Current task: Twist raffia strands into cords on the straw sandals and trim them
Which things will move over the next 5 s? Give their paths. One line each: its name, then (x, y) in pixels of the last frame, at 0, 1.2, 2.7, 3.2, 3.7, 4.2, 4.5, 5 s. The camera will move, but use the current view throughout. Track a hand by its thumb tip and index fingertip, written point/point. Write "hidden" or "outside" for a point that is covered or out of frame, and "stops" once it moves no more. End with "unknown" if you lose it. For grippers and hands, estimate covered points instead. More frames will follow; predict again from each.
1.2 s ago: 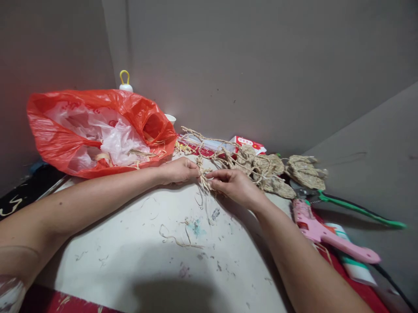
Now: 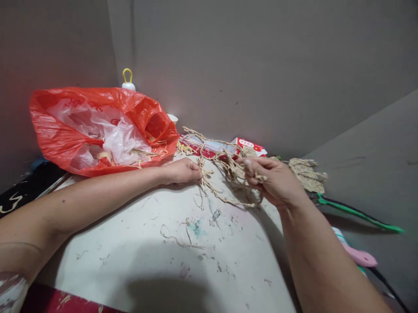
left hand: (205, 177)/(201, 183) (207, 177)/(197, 181) (202, 178)/(196, 182) (202, 178)/(199, 184) (204, 177)/(198, 183) (206, 177)/(198, 179) (203, 179)/(199, 179) (202, 173)/(193, 171)
right hand: (245, 160)/(239, 163) (211, 177)/(208, 183) (210, 182)/(209, 187) (206, 180)/(202, 182) (205, 179)/(205, 182) (204, 180)/(207, 182) (229, 192)/(228, 190) (215, 184)/(215, 186)

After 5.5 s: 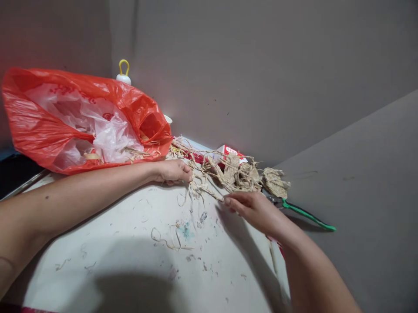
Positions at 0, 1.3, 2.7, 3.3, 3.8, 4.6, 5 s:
left hand: (195, 183)/(189, 181) (192, 181)/(191, 187) (199, 181)/(194, 183) (195, 182)/(192, 186) (196, 180)/(192, 183) (197, 180)/(198, 184) (197, 181)/(199, 186)
right hand: (224, 202)/(224, 209) (193, 183)/(192, 188) (192, 187)/(194, 187) (176, 197)/(180, 200) (197, 179)/(193, 186) stops

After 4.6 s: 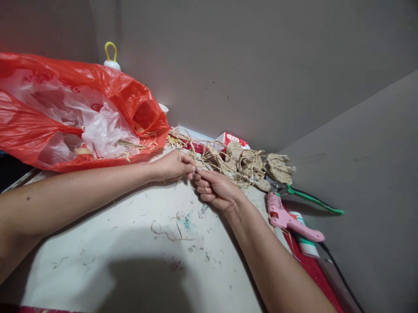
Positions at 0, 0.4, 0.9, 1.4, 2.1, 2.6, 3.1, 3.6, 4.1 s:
left hand: (197, 170)/(197, 175) (197, 171)/(198, 177) (191, 171)/(186, 177) unknown
right hand: (195, 169)/(194, 178) (195, 171)/(194, 177) (192, 172)/(194, 177) (194, 169)/(206, 181) (199, 172)/(208, 177) (197, 174)/(205, 179) (197, 175)/(198, 182) (192, 177)/(195, 184) (192, 177)/(194, 187)

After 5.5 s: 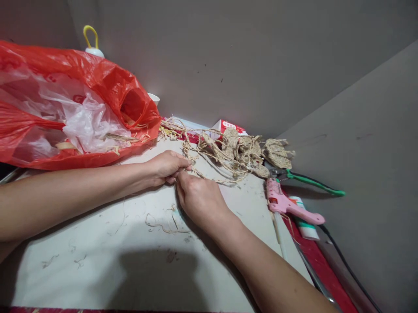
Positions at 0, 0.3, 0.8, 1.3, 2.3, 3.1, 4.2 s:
left hand: (191, 166)/(187, 170) (188, 162)/(184, 165) (191, 164)/(184, 170) (191, 167)/(184, 172) (188, 177)/(191, 178) (158, 168)/(162, 160) (187, 167)/(187, 173)
right hand: (181, 183)/(180, 184) (177, 194)/(188, 210) (184, 168)/(186, 169) (189, 165)/(197, 171) (184, 167)/(196, 175) (194, 165)/(198, 168) (188, 169)/(193, 177)

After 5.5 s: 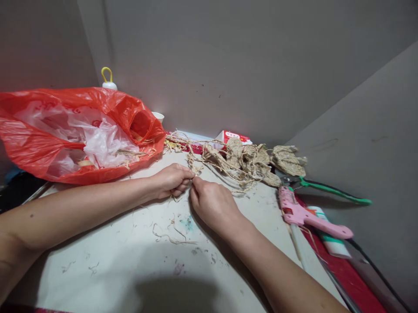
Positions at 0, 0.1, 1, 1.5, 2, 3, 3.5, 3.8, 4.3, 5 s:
left hand: (196, 177)/(186, 179) (198, 177)/(190, 181) (196, 176)/(193, 183) (196, 180)/(194, 186) (185, 168)/(181, 173) outside outside (196, 239)/(190, 243) (135, 142)/(128, 147) (141, 152)/(137, 153)
right hand: (194, 187)/(193, 190) (193, 188)/(193, 190) (192, 170)/(194, 183) (189, 175)/(196, 186) (192, 173)/(203, 183) (193, 176)/(206, 184) (193, 176)/(206, 186) (192, 176)/(207, 187) (191, 174)/(203, 185) (191, 172)/(202, 184)

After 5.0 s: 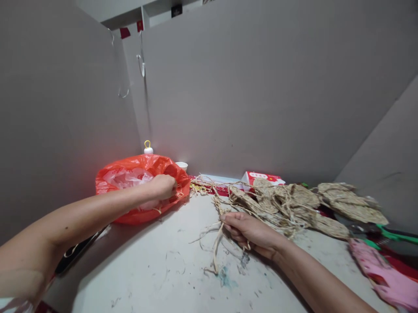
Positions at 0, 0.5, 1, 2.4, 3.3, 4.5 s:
left hand: (174, 196)/(171, 197) (172, 186)/(170, 189) (170, 183)/(161, 188) (190, 253)/(189, 255) (220, 304)/outside unknown

